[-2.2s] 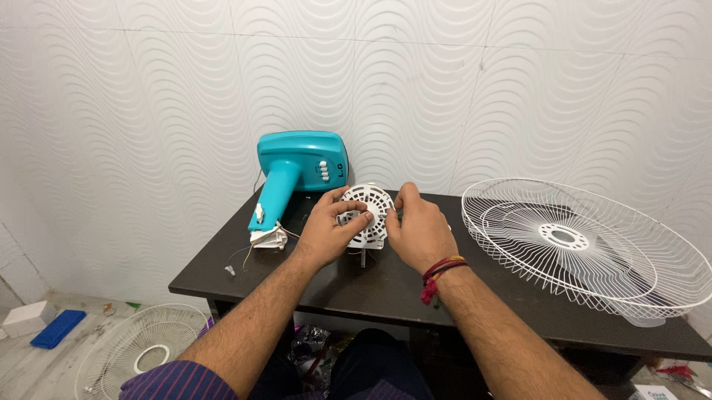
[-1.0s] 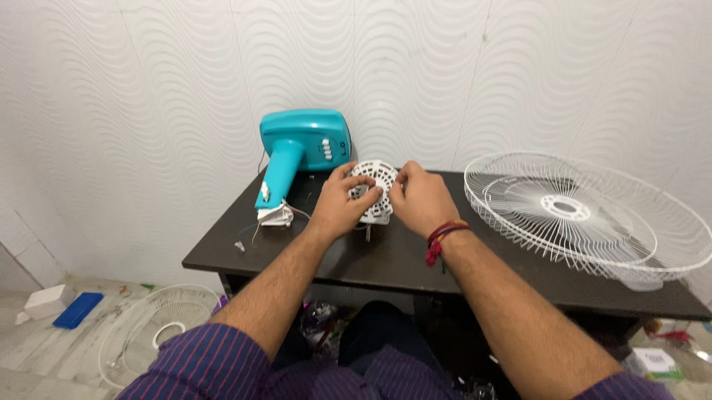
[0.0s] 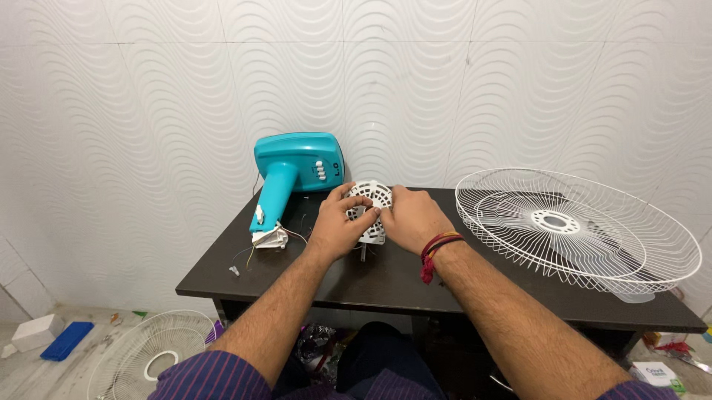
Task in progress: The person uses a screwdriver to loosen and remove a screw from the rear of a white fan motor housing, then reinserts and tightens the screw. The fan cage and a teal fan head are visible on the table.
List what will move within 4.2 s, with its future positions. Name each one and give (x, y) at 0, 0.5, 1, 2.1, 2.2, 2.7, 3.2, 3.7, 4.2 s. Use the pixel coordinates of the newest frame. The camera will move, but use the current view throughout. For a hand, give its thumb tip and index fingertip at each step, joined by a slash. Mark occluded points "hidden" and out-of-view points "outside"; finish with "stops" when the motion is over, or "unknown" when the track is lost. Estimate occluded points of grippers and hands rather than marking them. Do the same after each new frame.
green-handled screwdriver: hidden (393, 209) (392, 208) hidden hidden (400, 207) (407, 235) (411, 235) (415, 221)
right hand: (387, 210)/(397, 209) (389, 212)/(395, 203) (388, 210)/(395, 207) (392, 205)/(403, 216) (392, 208)/(402, 214) (396, 212)/(401, 216) (409, 240)/(404, 234) (412, 240)/(413, 228) (405, 215)/(402, 213)

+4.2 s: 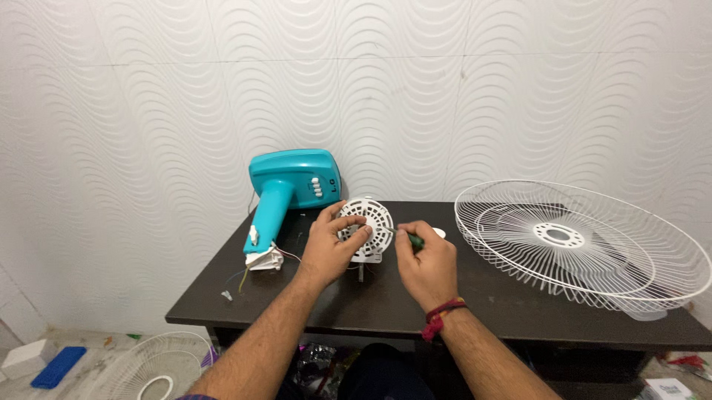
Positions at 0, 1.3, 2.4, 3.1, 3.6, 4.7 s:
green-handled screwdriver: (412, 239) (401, 237) (396, 230) (393, 230) (397, 231) hidden
right hand: (401, 232)/(398, 231) (390, 234)/(395, 238) (390, 227)/(398, 236) (382, 228)/(391, 227) (387, 229)/(398, 240) (388, 221)/(399, 235)

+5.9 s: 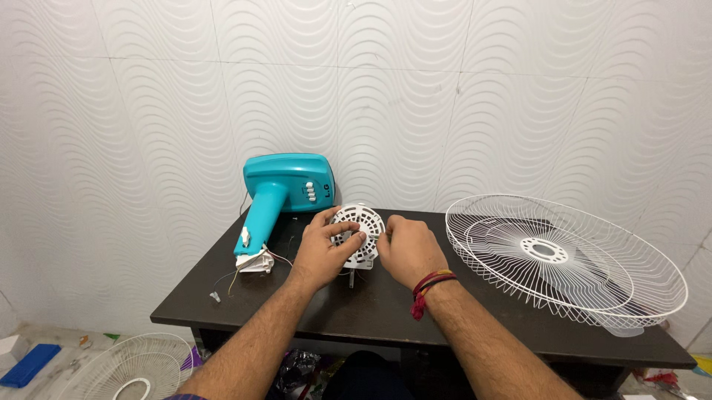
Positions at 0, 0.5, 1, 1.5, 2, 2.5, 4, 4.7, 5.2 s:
green-handled screwdriver: (387, 236) (392, 236) (397, 225) (389, 259) hidden hidden hidden hidden hidden
right hand: (384, 235)/(390, 240) (386, 236)/(388, 238) (399, 223)/(400, 228) (395, 275)/(391, 270) (369, 236)/(374, 228) (362, 234)/(369, 219) (368, 245)/(357, 218) (363, 235)/(362, 207) (365, 235)/(375, 212)

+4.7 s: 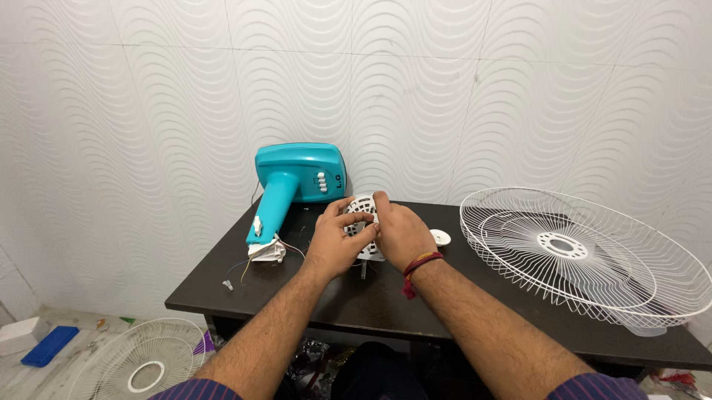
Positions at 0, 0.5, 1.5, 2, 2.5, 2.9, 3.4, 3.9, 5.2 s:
green-handled screwdriver: hidden hidden hidden hidden hidden (410, 258) (417, 233) (407, 233) hidden
right hand: (378, 228)/(378, 199) (381, 227)/(391, 205) (380, 229)/(388, 215) (379, 226)/(385, 202) (406, 236)/(413, 221) (415, 267)/(421, 259) (418, 238)/(416, 235) (408, 238)/(409, 233) (393, 220)/(397, 221)

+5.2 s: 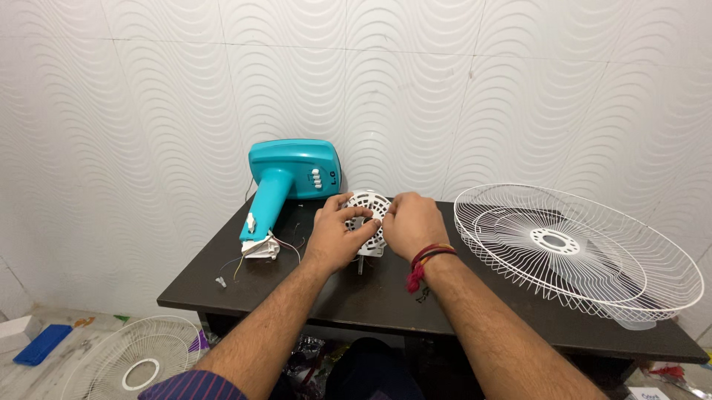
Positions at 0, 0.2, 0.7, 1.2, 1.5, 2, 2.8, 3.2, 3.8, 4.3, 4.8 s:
green-handled screwdriver: hidden hidden (400, 215) (396, 213) (388, 223) hidden hidden hidden hidden hidden (403, 216)
left hand: (377, 227)/(369, 219) (377, 227)/(369, 218) (376, 226)/(369, 217) (375, 224)/(368, 216) (375, 224)/(369, 215) (375, 225)/(367, 216) (382, 228)/(369, 198) (378, 226)/(371, 215) (375, 221)/(369, 210) (378, 225)/(371, 216) (378, 224)/(370, 216)

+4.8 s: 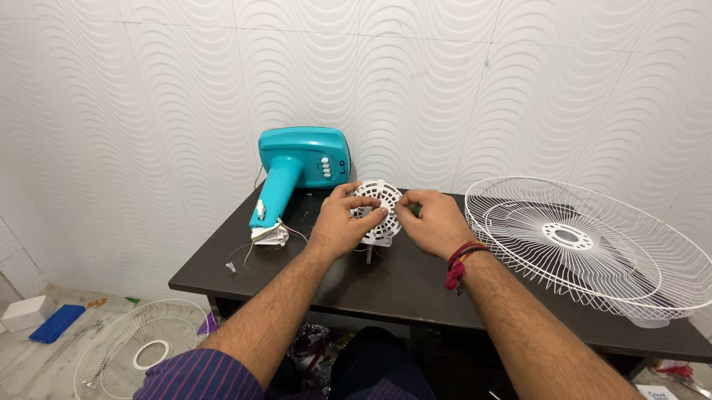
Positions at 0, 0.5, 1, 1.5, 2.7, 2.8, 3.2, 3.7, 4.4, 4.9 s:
white fan motor housing: (375, 211) (376, 211) (376, 212) (376, 214) (373, 209) (373, 210) (372, 209) (370, 217) (362, 219) (357, 217)
green-handled screwdriver: (412, 207) (406, 206) (405, 208) (406, 200) hidden hidden hidden (421, 255) hidden hidden
left hand: (386, 214)/(378, 206) (386, 213)/(379, 205) (384, 213)/(378, 206) (383, 213)/(377, 205) (380, 210)/(374, 202) (380, 210)/(374, 202) (374, 209)/(370, 202) (370, 219)/(366, 211) (362, 237)/(345, 205) (358, 257)/(354, 230)
right hand: (404, 211)/(401, 213) (398, 206)/(403, 208) (400, 211)/(403, 205) (405, 206)/(411, 195) (389, 193)/(399, 192) (396, 200)/(401, 189) (396, 196)/(399, 194) (421, 261)/(419, 253) (372, 226)/(374, 192) (365, 230)/(364, 223)

